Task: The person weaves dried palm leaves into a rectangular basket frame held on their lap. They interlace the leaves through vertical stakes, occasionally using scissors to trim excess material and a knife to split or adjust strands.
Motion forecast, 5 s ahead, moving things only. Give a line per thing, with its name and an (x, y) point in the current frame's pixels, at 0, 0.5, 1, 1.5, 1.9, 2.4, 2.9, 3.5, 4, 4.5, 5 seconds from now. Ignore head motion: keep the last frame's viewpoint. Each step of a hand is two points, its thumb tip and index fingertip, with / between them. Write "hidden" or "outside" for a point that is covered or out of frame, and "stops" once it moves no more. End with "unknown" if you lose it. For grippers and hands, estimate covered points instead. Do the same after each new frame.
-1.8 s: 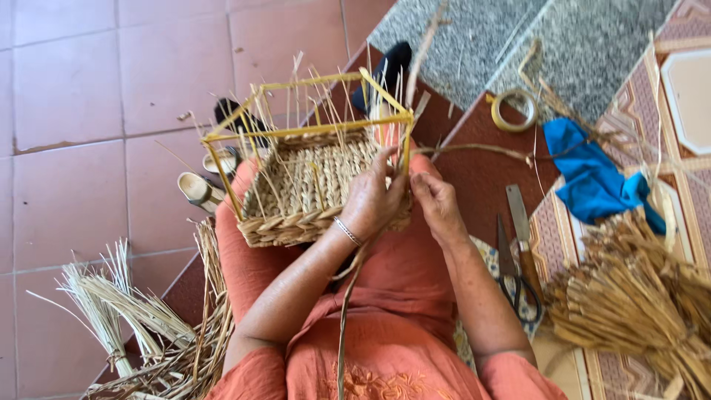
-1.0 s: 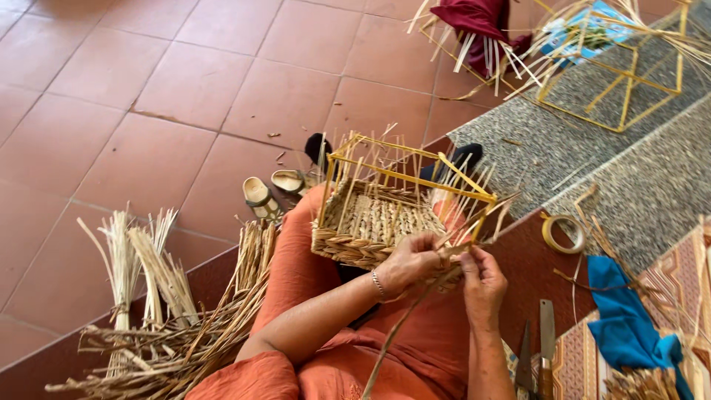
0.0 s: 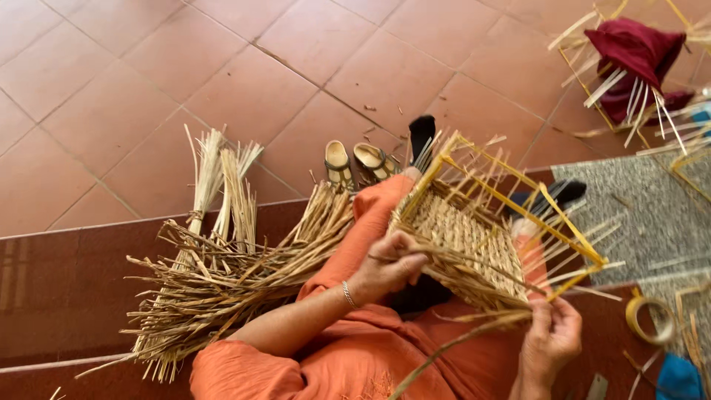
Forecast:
woven basket on yellow frame: (472, 233) (474, 238) (485, 245) (464, 239) (481, 233) (474, 233) (463, 228) (468, 232) (474, 232) (468, 232) (465, 234)
dried palm leaf strand: hidden hidden (326, 211) (321, 191) (398, 211) (433, 246) (405, 268) (470, 321) (474, 295) hidden hidden
left hand: (421, 258)/(416, 253) (278, 188)/(266, 178) (348, 224)/(341, 217) (315, 203)/(321, 201) (472, 306)/(488, 291) (445, 263)/(444, 244) (493, 296)/(503, 275) (465, 318)/(493, 300) (466, 299)/(482, 275) (467, 305)/(487, 289) (478, 314)/(493, 297)
right hand: (544, 297)/(553, 296) (555, 307)/(573, 317) (573, 309)/(598, 319) (543, 316)/(566, 321) (538, 326)/(544, 325) (497, 313)/(507, 298) (512, 312)/(523, 306) (496, 304)/(505, 297) (501, 306)/(510, 306) (501, 315)/(513, 319) (503, 301)/(515, 303)

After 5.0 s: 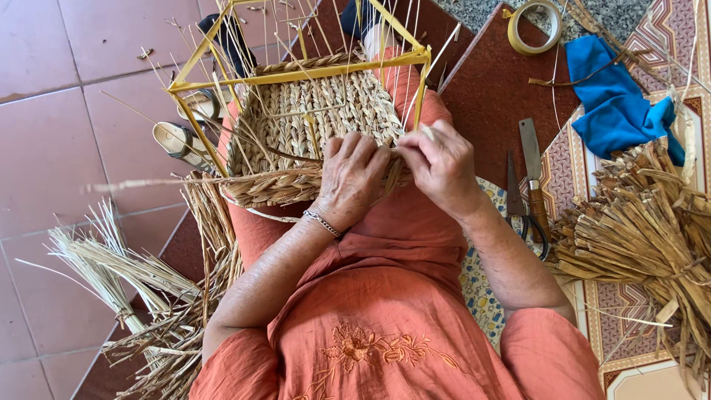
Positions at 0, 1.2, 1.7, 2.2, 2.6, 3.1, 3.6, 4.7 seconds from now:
left hand: (390, 173)/(387, 150) (364, 127)/(363, 122) (374, 222)/(382, 191) (322, 191)/(332, 178) (259, 195)/(243, 182) (343, 185)/(340, 174) (331, 171)/(329, 163) (327, 177)/(319, 152)
right hand: (396, 147)/(404, 142) (391, 148)/(389, 138) (376, 147)/(376, 141) (366, 144)/(380, 150) (365, 143)/(384, 129) (375, 147)/(364, 140) (359, 159)/(361, 148) (358, 159)/(357, 150)

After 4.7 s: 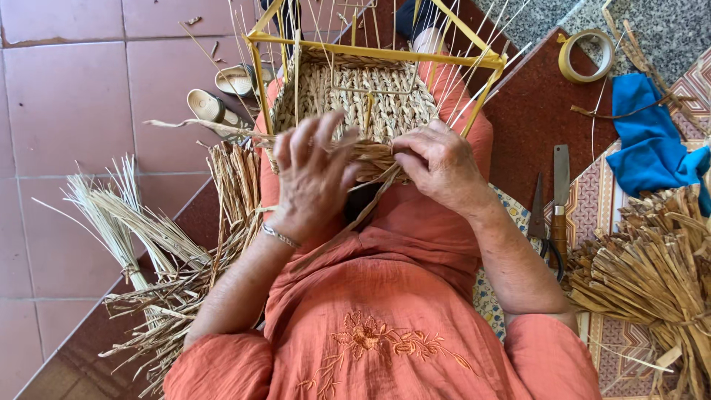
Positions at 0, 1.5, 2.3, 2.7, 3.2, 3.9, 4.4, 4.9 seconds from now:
woven basket on yellow frame: (358, 102) (357, 103) (363, 111) (363, 118) (370, 115) (366, 115) (383, 110) (384, 105)
thin brown leaf offcut: hidden (304, 73) (486, 97) (442, 121) (418, 117) (260, 162) hidden hidden
left hand: (361, 167)/(358, 141) (370, 128)/(376, 107) (353, 133)/(364, 107) (356, 155)/(351, 151) (338, 182)/(337, 170) (239, 163)/(248, 161) (179, 184)/(182, 183) (248, 161)/(247, 165)
right hand: (394, 155)/(395, 145) (390, 129)/(394, 122) (471, 132)/(468, 128) (476, 130)/(468, 124) (490, 128)/(476, 127) (421, 160)/(428, 146) (443, 138)/(454, 131) (449, 136)/(459, 130)

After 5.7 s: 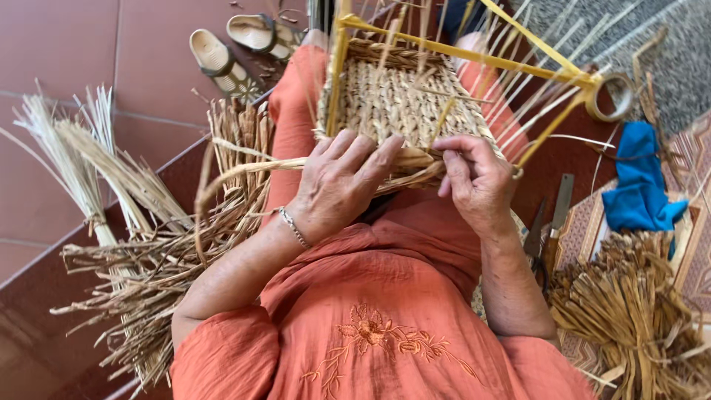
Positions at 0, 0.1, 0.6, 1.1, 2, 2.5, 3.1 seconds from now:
dried palm leaf strand: (267, 166) (274, 153) (290, 160) (256, 150) (272, 213) (246, 212) (249, 208)
left hand: (384, 168)/(397, 142) (394, 168)/(404, 144) (384, 201)/(400, 168) (355, 143)/(361, 135) (385, 173)/(387, 171) (345, 158)/(352, 149) (337, 197)/(346, 175)
right hand: (447, 151)/(443, 144) (443, 153)/(439, 144) (418, 148)/(420, 143) (415, 164)/(410, 142) (406, 152)/(408, 140) (397, 144)/(404, 142) (401, 148)/(395, 134)

